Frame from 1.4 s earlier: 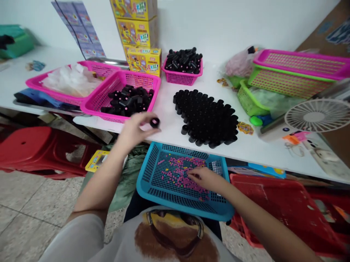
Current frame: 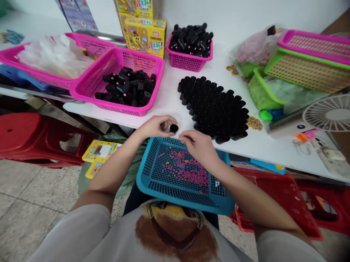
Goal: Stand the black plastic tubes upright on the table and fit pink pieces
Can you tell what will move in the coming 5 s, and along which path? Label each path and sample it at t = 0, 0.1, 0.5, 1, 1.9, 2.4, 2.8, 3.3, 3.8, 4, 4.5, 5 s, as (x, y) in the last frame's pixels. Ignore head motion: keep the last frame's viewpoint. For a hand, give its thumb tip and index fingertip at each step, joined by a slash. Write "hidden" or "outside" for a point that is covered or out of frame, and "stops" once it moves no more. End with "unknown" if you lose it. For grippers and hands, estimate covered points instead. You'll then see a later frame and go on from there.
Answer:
black plastic tube: (173, 129) (173, 129) (173, 130) (173, 130) (169, 135) hidden hidden hidden hidden hidden hidden hidden
black plastic tube: hidden hidden hidden hidden hidden hidden (192, 129) (173, 129) stops
left hand: (173, 135)/(176, 126) (174, 136)/(176, 127) (174, 136)/(176, 129) (175, 135)/(173, 130) (169, 135)/(172, 128) (189, 130)/(190, 118) (190, 135)/(192, 123) (171, 135)/(173, 128) stops
right hand: (181, 138)/(177, 140) (178, 130)/(175, 131) (178, 127)/(174, 131) (182, 133)/(171, 133) (177, 140)/(176, 136) (190, 174)/(189, 173) (186, 176)/(186, 171) (191, 172)/(191, 174) (174, 128)/(173, 130) (173, 126)/(173, 127) (179, 127)/(171, 130) (177, 130)/(170, 129)

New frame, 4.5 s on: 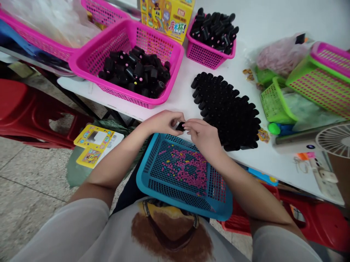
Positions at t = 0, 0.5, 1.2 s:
right hand: (189, 127)/(179, 129) (186, 130)/(178, 128) (182, 126)/(182, 123)

